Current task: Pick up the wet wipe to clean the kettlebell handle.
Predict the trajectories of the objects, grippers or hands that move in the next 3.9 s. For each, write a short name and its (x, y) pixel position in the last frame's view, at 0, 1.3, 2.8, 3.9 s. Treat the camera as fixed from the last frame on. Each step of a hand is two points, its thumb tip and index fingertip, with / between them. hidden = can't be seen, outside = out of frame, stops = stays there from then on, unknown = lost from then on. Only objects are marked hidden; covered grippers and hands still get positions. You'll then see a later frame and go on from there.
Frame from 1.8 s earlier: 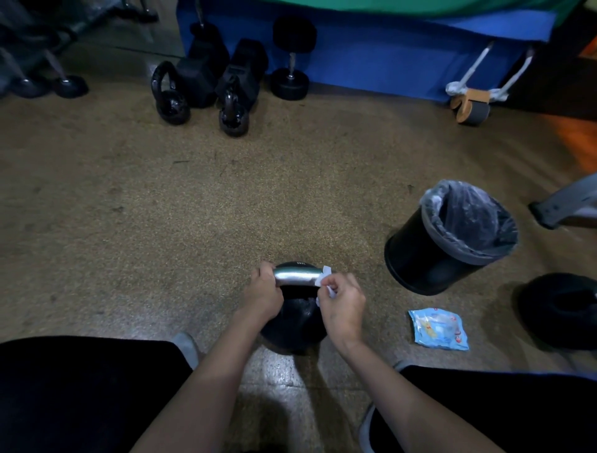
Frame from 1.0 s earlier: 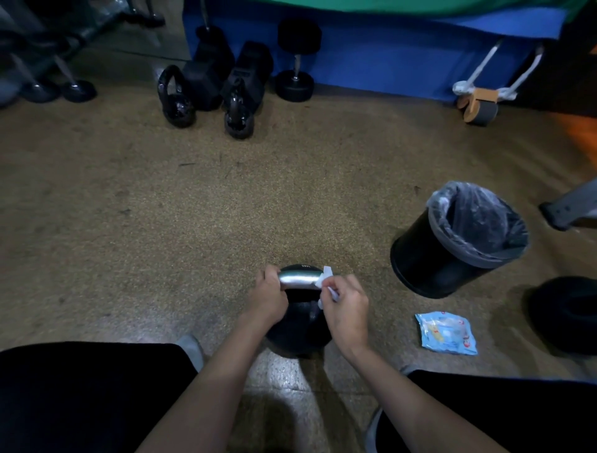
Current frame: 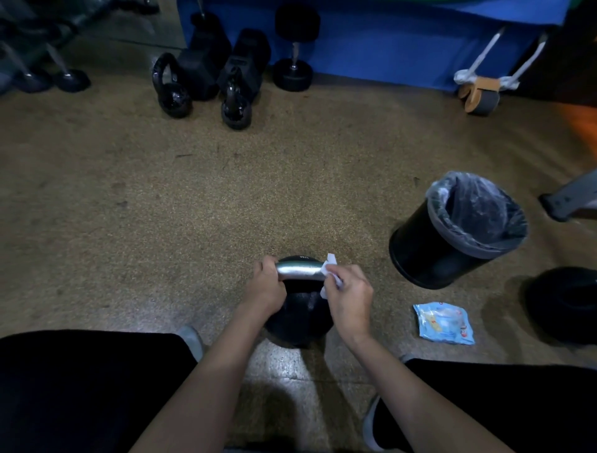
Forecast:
white wet wipe: (329, 268) (326, 263) (324, 262) (318, 261)
right hand: (332, 274)/(325, 268) (335, 265)/(321, 265) (333, 262)/(317, 261) (326, 260)/(313, 262)

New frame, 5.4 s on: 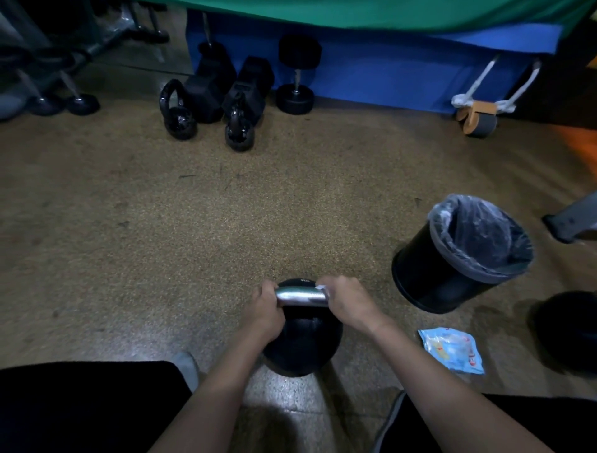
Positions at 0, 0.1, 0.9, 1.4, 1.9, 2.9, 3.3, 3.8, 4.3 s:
white wet wipe: (322, 289) (327, 288) (318, 286) (325, 292) (307, 289) (312, 297) (318, 301) (311, 313) (313, 297)
right hand: (334, 290)/(317, 289) (335, 289)/(319, 287) (326, 288)/(313, 288) (328, 289)/(315, 285) (313, 297)/(304, 295) (320, 299)/(315, 302) (322, 300)/(319, 306) (321, 318)/(319, 320) (317, 299)/(312, 300)

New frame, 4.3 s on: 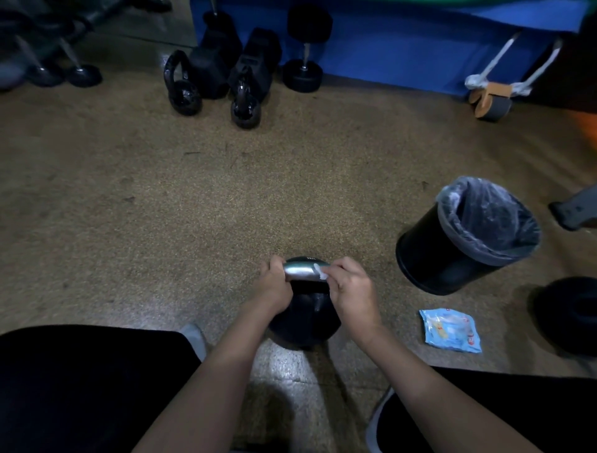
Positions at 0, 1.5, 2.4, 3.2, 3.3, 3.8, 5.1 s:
white wet wipe: (321, 272) (323, 262) (317, 266) (318, 269) (319, 263) (311, 263) (317, 268)
right hand: (324, 274)/(319, 275) (325, 257)/(322, 262) (319, 263)/(311, 264) (320, 266)/(311, 261) (319, 262)/(310, 257) (317, 263)/(309, 261) (328, 279)/(315, 277)

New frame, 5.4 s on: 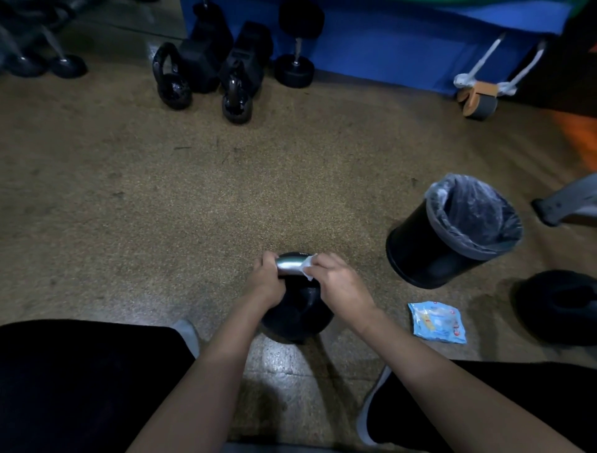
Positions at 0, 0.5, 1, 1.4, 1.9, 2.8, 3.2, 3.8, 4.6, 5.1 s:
white wet wipe: (309, 267) (299, 277) (301, 274) (303, 262) (306, 257) (309, 258) (310, 258) (302, 260) stops
right hand: (314, 279)/(304, 276) (305, 287)/(298, 283) (306, 286)/(299, 276) (309, 277)/(300, 275) (315, 260)/(302, 258) (315, 255)/(306, 255) (312, 253)/(302, 253) (306, 256)/(297, 254) (302, 252)/(295, 254) (305, 256)/(301, 258)

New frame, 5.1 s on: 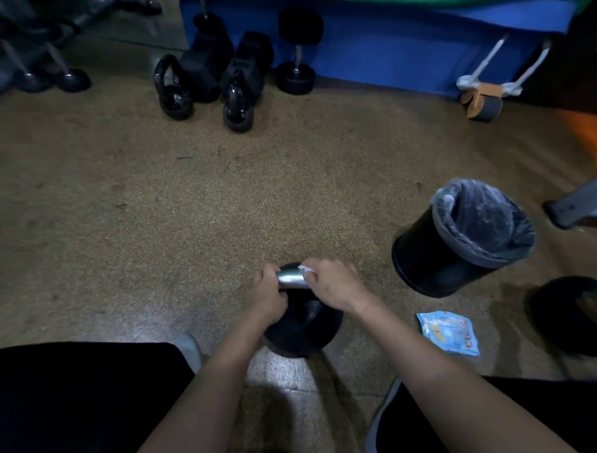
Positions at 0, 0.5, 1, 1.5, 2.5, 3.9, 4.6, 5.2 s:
white wet wipe: (306, 271) (304, 271) (297, 271) (304, 270) (301, 270) (299, 270) (303, 283) (300, 289)
right hand: (307, 270)/(303, 271) (308, 269)/(295, 269) (301, 269)/(292, 267) (310, 265)/(300, 267) (307, 267)/(301, 268) (310, 291)/(296, 275) (309, 296)/(299, 287) (306, 304)/(298, 300)

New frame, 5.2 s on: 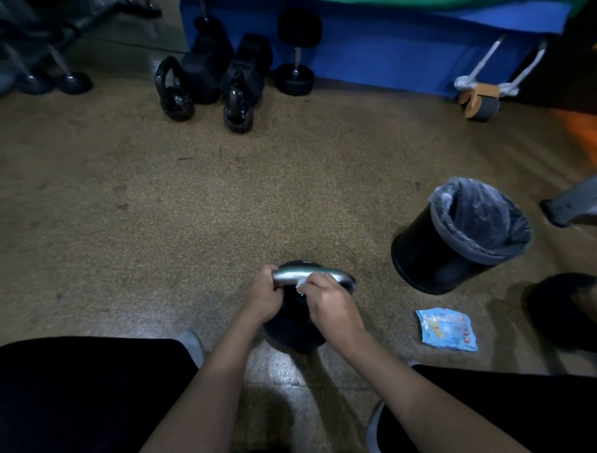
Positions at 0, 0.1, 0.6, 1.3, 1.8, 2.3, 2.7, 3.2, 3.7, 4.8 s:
white wet wipe: (301, 285) (299, 285) (300, 286) (303, 274) (298, 267) (300, 267) (299, 265) (288, 266) (292, 264) (285, 265)
right hand: (307, 299)/(299, 295) (305, 296)/(298, 290) (307, 299)/(297, 295) (311, 287)/(300, 279) (312, 271)/(298, 269) (307, 264)/(299, 264) (307, 265)/(296, 264) (297, 264)/(286, 263) (298, 260)/(290, 264) (292, 261)/(284, 267)

